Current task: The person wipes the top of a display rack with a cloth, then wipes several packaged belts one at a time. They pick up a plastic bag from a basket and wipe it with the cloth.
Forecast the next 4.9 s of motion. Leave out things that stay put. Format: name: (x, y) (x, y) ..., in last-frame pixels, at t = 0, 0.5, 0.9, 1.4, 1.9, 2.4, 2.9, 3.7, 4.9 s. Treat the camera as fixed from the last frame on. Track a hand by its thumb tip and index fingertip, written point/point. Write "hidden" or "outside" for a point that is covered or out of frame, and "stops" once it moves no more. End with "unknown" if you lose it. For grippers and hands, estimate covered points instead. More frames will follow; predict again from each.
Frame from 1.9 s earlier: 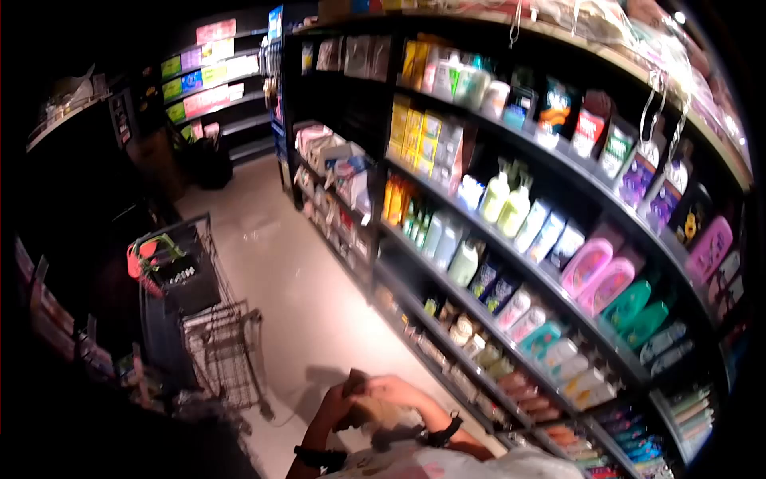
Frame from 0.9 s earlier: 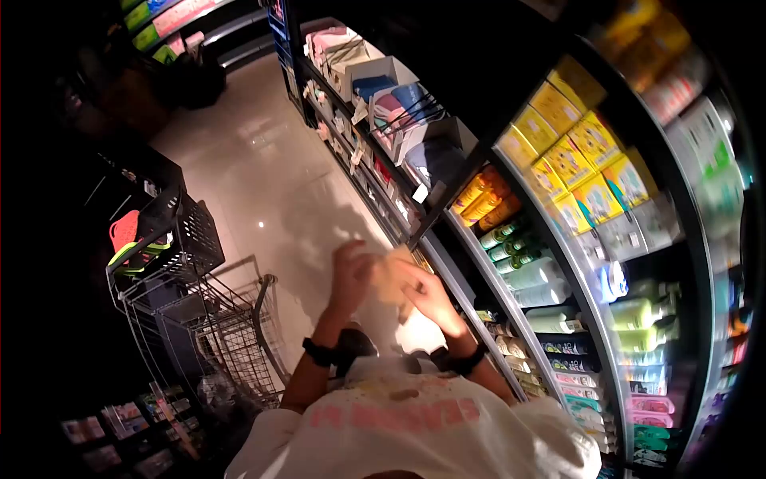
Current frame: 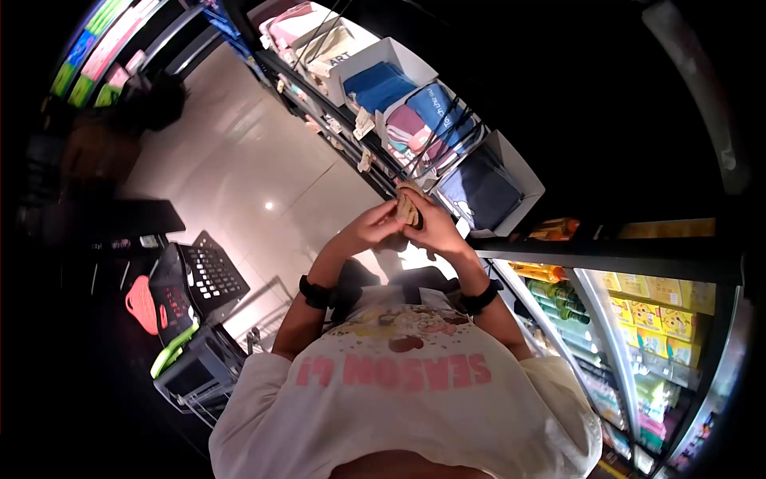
brown cloth: (409, 206) (385, 225) (420, 255) (437, 210) (460, 192) (475, 144) (497, 123) (435, 176) (451, 200)
left hand: (403, 217)/(409, 206) (396, 170)/(392, 165) (420, 167)/(420, 168) (422, 172)/(423, 173) (449, 194)/(449, 188) (475, 153)/(474, 163) (440, 158)/(444, 164) (433, 158)/(442, 155) unknown
right hand: (402, 224)/(403, 187) (390, 230)/(395, 206) (417, 262)/(434, 238) (447, 201)/(452, 193) (461, 171)/(470, 165) (471, 144)/(470, 131) (494, 123)/(498, 117) (437, 172)/(459, 150) (465, 216)/(476, 189)

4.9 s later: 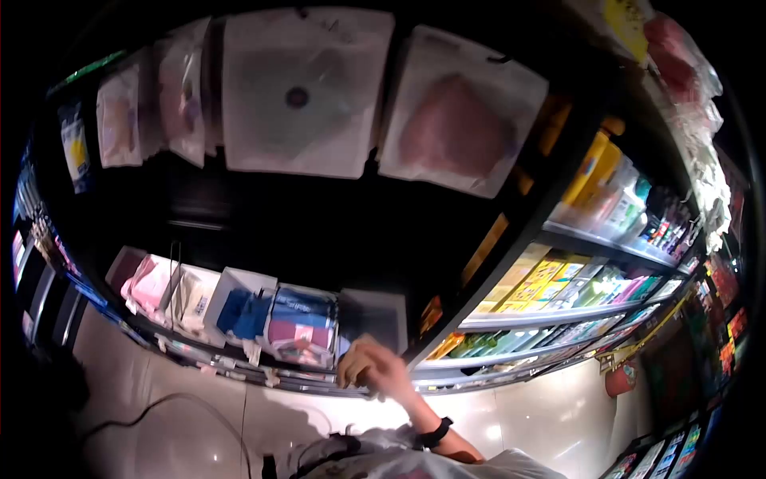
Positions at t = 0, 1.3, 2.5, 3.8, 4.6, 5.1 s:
brown cloth: (354, 364) (624, 92) (630, 96) (515, 256) (437, 347) (435, 355)
right hand: (370, 365)/(362, 346) (617, 99)/(624, 75) (617, 120)/(624, 80) (507, 280)/(526, 242) (428, 362)/(442, 339) (425, 368)/(437, 346)

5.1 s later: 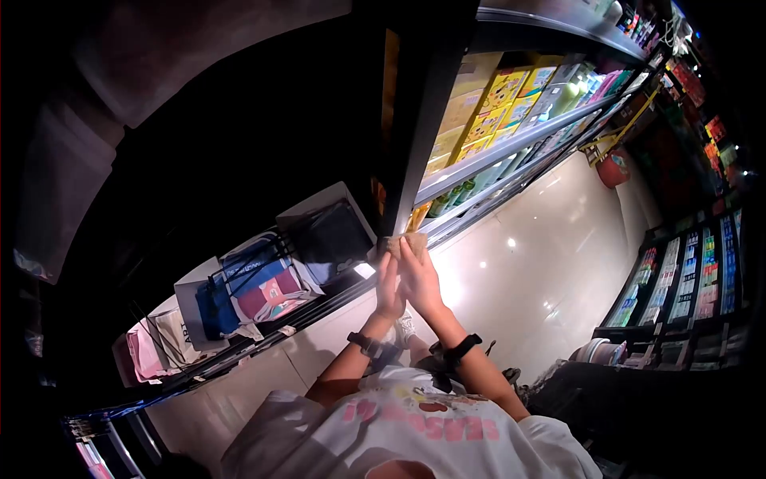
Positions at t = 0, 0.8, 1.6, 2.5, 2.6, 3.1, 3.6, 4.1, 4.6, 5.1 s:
brown cloth: (407, 244) (419, 261) (622, 269) (669, 238) (671, 230) (681, 210) (684, 195) (677, 169) (670, 179) (673, 162)
left hand: (405, 274)/(394, 249) (407, 276)/(404, 262) (615, 276)/(613, 267) (665, 229)/(666, 230) (666, 217)/(666, 220) (679, 185)/(680, 187) (676, 167)/(675, 170) (686, 157)/(684, 155) (666, 162)/(665, 165) (670, 150)/(670, 151)
right hand: (403, 266)/(402, 235) (413, 275)/(418, 251) (621, 283)/(640, 252) (673, 244)/(670, 239) (677, 239)/(674, 235) (687, 241)/(687, 233) (695, 215)/(693, 211) (673, 189)/(675, 187) (675, 188)/(671, 188) (676, 173)/(676, 172)

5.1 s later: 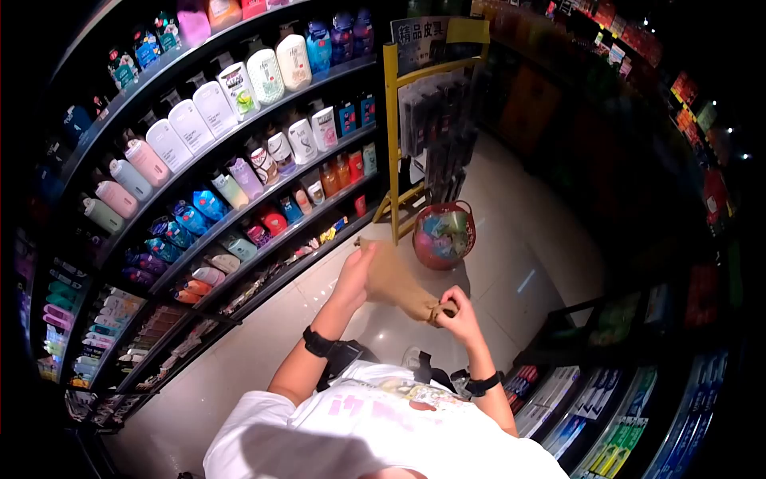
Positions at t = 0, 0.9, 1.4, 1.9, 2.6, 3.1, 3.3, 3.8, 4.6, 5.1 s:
brown cloth: (399, 283) (420, 211) (460, 166) (481, 100) (462, 110) (395, 37) (389, 44) (400, 66) (417, 30) (417, 31)
left hand: (372, 242)/(384, 243) (367, 187)/(360, 193) (400, 147)/(404, 146) (503, 117)/(490, 103) (454, 94)/(451, 89) (389, 41)/(385, 32) (385, 48)/(381, 43) (393, 72)/(389, 65) (390, 37)/(389, 37) (388, 36)/(386, 38)
right hand: (442, 307)/(446, 300) (487, 205)/(482, 209) (512, 155)/(506, 149) (481, 125)/(481, 108) (465, 111)/(459, 105) (407, 43)/(399, 32) (401, 49)/(394, 43) (408, 69)/(400, 60) (415, 36)/(415, 33) (417, 38)/(414, 33)

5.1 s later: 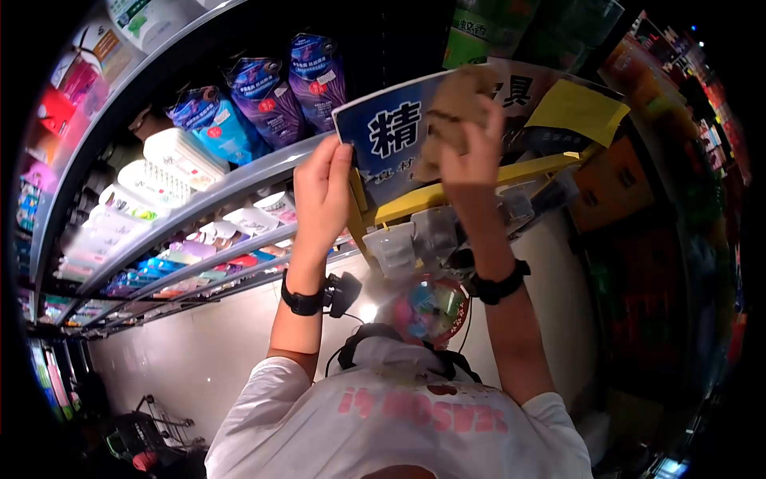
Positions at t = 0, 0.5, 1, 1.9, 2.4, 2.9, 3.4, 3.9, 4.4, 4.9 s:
brown cloth: (455, 114) (486, 141) (504, 132) (509, 143) (538, 144) (594, 129) (604, 133) (596, 164) (516, 171) (569, 169)
left hand: (348, 142)/(353, 135) (360, 131)/(350, 152) (377, 135)/(363, 135) (370, 139)/(361, 138) (362, 134)/(356, 132) (357, 136)/(352, 133) (357, 135)/(352, 130) (355, 133)/(347, 129) (357, 133)/(339, 163) (348, 158)/(327, 140)
right hand: (447, 138)/(444, 119) (473, 142)/(481, 123) (503, 144)/(511, 117) (509, 149)/(506, 133) (546, 157)/(540, 151) (588, 126)/(594, 110) (603, 138)/(607, 123) (589, 170)/(591, 156) (509, 184)/(504, 171) (564, 165)/(558, 156)

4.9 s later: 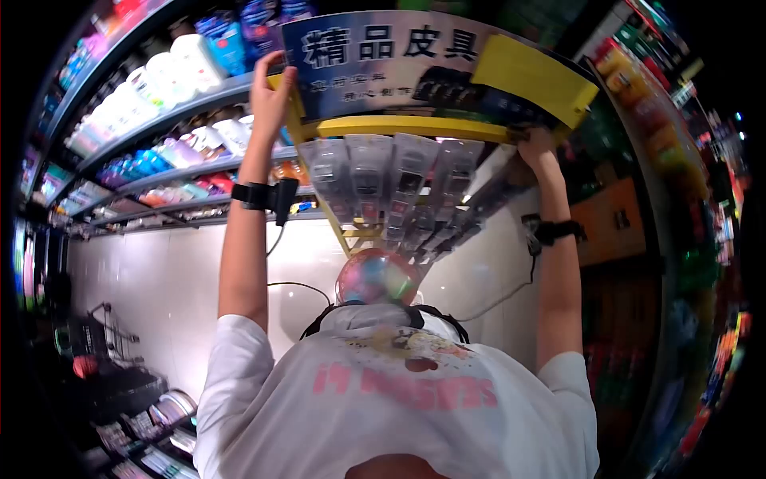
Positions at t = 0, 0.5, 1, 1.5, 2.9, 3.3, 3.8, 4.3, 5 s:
brown cloth: (527, 141) (354, 133) (369, 147) (354, 158) (314, 168) (345, 218) (330, 177) (333, 172) (321, 209)
left hand: (291, 61)/(285, 51) (280, 88)/(295, 82) (283, 88)/(297, 85) (296, 161)/(300, 158) (310, 160)/(320, 159) (310, 158)/(319, 159) (312, 159)/(321, 163) (309, 156)/(305, 167) (307, 150)/(302, 159)
right hand: (520, 135)/(517, 128) (350, 128)/(353, 125) (370, 126)/(370, 122) (366, 146)/(356, 122) (314, 187)/(318, 184) (346, 227)/(342, 214) (333, 189)/(336, 172) (321, 180)/(335, 172) (311, 210)/(313, 200)

